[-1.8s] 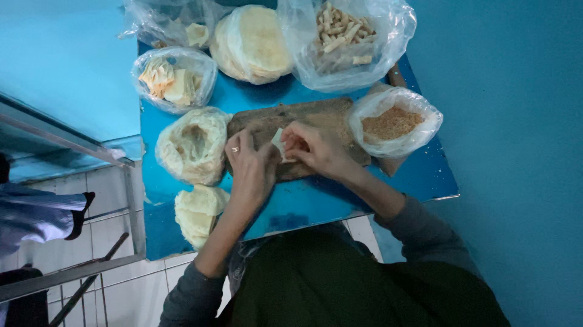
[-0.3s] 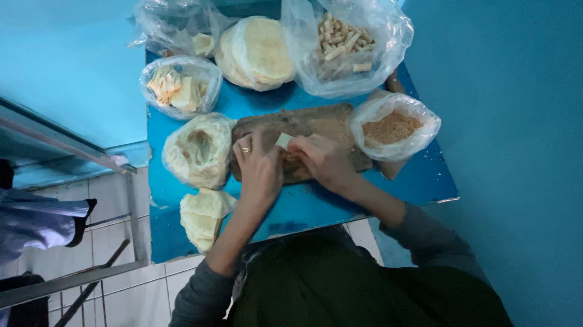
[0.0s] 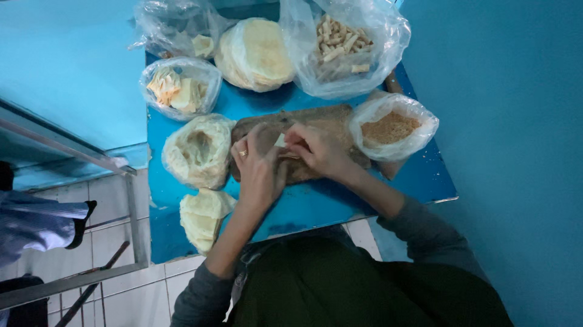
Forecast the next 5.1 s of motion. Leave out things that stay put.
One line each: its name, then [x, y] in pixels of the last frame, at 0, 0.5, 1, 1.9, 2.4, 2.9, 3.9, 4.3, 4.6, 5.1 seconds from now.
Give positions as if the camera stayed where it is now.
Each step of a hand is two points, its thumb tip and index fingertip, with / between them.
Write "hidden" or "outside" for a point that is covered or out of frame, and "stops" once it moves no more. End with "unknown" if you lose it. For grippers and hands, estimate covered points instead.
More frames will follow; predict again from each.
small pastry wrapper rolled around filling: [283, 144] [285, 145] [283, 146] [282, 146] [281, 148] [279, 148] [283, 142] [300, 136] [303, 152] [299, 158]
small pale pastry wrapper: hidden hidden hidden hidden hidden hidden [285, 152] [285, 152] [284, 153] [280, 181]
left hand: [283, 165]/[284, 152] [276, 163]/[281, 148] [274, 160]/[270, 150] [268, 160]/[269, 148] [275, 163]/[273, 156] [274, 164]/[273, 160] [271, 176]/[276, 162] [274, 180]/[274, 164] [275, 181]/[278, 163] [276, 182]/[272, 174]
right hand: [291, 147]/[290, 140] [290, 149]/[292, 139] [287, 146]/[291, 138] [286, 146]/[290, 140] [288, 146]/[290, 141] [285, 157]/[287, 151] [291, 152]/[290, 146] [307, 136]/[300, 138] [314, 149]/[300, 149] [305, 164]/[299, 149]

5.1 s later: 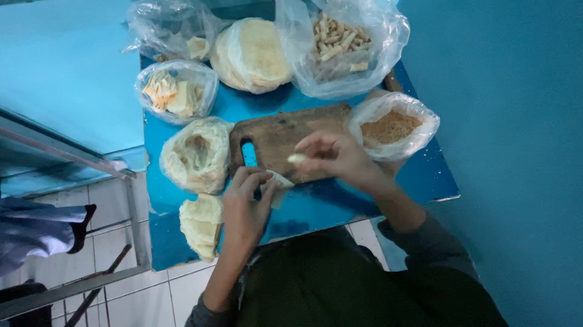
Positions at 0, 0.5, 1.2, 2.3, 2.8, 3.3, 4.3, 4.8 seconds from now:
small pastry wrapper rolled around filling: [298, 159] [314, 119] [339, 56] stops
small pale pastry wrapper: [279, 183] [280, 187] [277, 160] [282, 161] [282, 161] [276, 160] stops
left hand: [274, 184]/[270, 176] [267, 183]/[266, 172] [264, 169]/[256, 157] [264, 165]/[260, 155] [266, 162]/[260, 151] [263, 160]/[259, 152] [266, 162]/[265, 137] [268, 158]/[266, 152]
right hand: [304, 165]/[297, 150] [318, 127]/[317, 108] [291, 161]/[284, 125] [391, 127]/[396, 101] [310, 144]/[311, 123] [286, 165]/[276, 148] [288, 157]/[284, 134] [281, 158]/[275, 145]

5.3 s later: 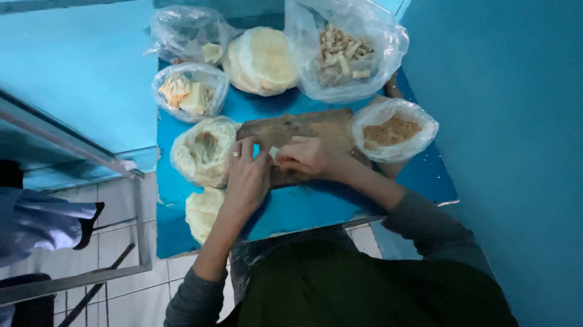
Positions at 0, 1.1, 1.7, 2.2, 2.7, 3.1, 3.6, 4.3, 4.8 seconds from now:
small pale pastry wrapper: [276, 155] [274, 152] [275, 153] [275, 155] [275, 147] hidden hidden [364, 77] [364, 77]
triangular pastry wrapper: hidden hidden hidden hidden [223, 201] [223, 201] [223, 201] [209, 205] [306, 163]
left hand: [271, 164]/[268, 157] [268, 163]/[270, 147] [269, 163]/[271, 147] [238, 164]/[217, 138] [194, 213]/[162, 198] [186, 223]/[153, 210] [226, 219]/[207, 201] [204, 227]/[193, 217] [196, 234]/[186, 222]
right hand: [284, 172]/[281, 159] [279, 155]/[279, 146] [280, 155]/[278, 149] [279, 152]/[274, 148] [280, 133]/[271, 123] [280, 167]/[267, 149] [278, 181]/[262, 170] [237, 222]/[219, 208] [319, 164]/[309, 149]

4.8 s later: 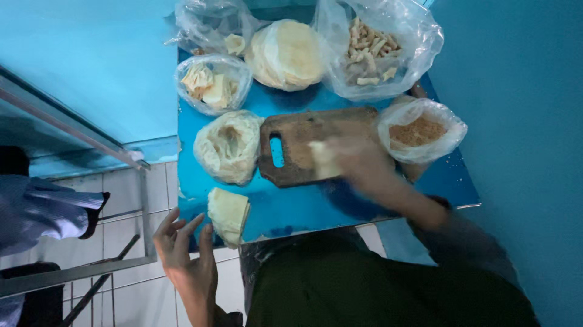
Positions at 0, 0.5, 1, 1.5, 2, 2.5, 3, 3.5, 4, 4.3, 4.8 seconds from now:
triangular pastry wrapper: [323, 159] [328, 155] [324, 190] [351, 178] [302, 139] [296, 164] [338, 142] [304, 152] [307, 145] [303, 144] [302, 142]
ragged pastry wrapper piece: hidden hidden hidden [335, 167] [310, 166] [287, 165] [262, 176] [265, 182] [277, 182] [281, 183] [307, 170]
left hand: [211, 227]/[201, 215] [235, 215]/[227, 202] [243, 216]/[238, 203] [306, 182]/[298, 148] [287, 164]/[289, 156] [280, 172]/[290, 172] [245, 185]/[250, 184] [248, 192]/[253, 192] [258, 191]/[262, 191] [260, 195]/[263, 192] [289, 177]/[279, 184]
right hand: [337, 161]/[327, 145] [337, 147]/[333, 132] [334, 200]/[325, 193] [358, 164]/[354, 152] [318, 153]/[312, 140] [307, 176]/[307, 165] [352, 135]/[358, 125] [319, 156]/[316, 143] [314, 134]/[309, 126] [306, 154]/[299, 141] [319, 170]/[312, 148]

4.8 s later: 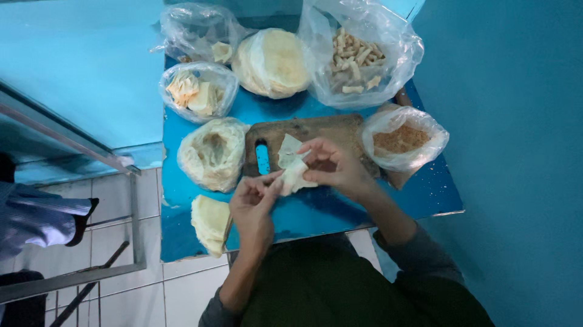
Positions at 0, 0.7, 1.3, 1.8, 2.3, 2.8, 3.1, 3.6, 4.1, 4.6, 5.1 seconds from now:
ragged pastry wrapper piece: [295, 176] [299, 168] [307, 165] [310, 163] [312, 161] [312, 163] [310, 163] [305, 162] stops
left hand: [277, 183]/[268, 190] [286, 177]/[286, 166] [298, 176]/[294, 164] [302, 177]/[301, 152] [301, 177]/[297, 161] [299, 181]/[295, 162] [298, 179]/[295, 165] [296, 182]/[293, 165] [288, 180]/[288, 161] [276, 181]/[269, 172] [285, 178]/[277, 174]
right hand: [308, 176]/[301, 154] [303, 165]/[297, 142] [295, 139]/[274, 126] [232, 144]/[229, 137] [269, 137]/[260, 144] [320, 170]/[303, 151] [316, 153]/[296, 136] [323, 171]/[304, 157] [382, 143]/[389, 133] [383, 134]/[381, 137] [321, 162]/[328, 148]

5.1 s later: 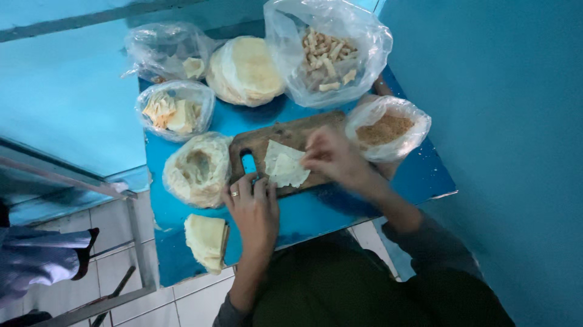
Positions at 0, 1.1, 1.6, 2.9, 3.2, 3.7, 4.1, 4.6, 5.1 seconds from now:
ragged pastry wrapper piece: [290, 170] [286, 172] [288, 171] [282, 171] [285, 171] [283, 173] [283, 175] [283, 175] [276, 166]
left hand: [272, 184]/[265, 181] [271, 181]/[266, 182] [272, 189]/[267, 175] [272, 185]/[270, 181] [271, 185]/[264, 177] [271, 185]/[268, 181] [266, 187]/[266, 167] [275, 181]/[271, 174] [273, 175]/[272, 174]
right hand: [306, 163]/[311, 148] [301, 174]/[301, 155] [378, 130]/[380, 115] [290, 179]/[283, 170] [307, 165]/[306, 152] [298, 173]/[299, 158] [298, 172]/[296, 158] [288, 177]/[287, 163] [283, 177]/[282, 165]

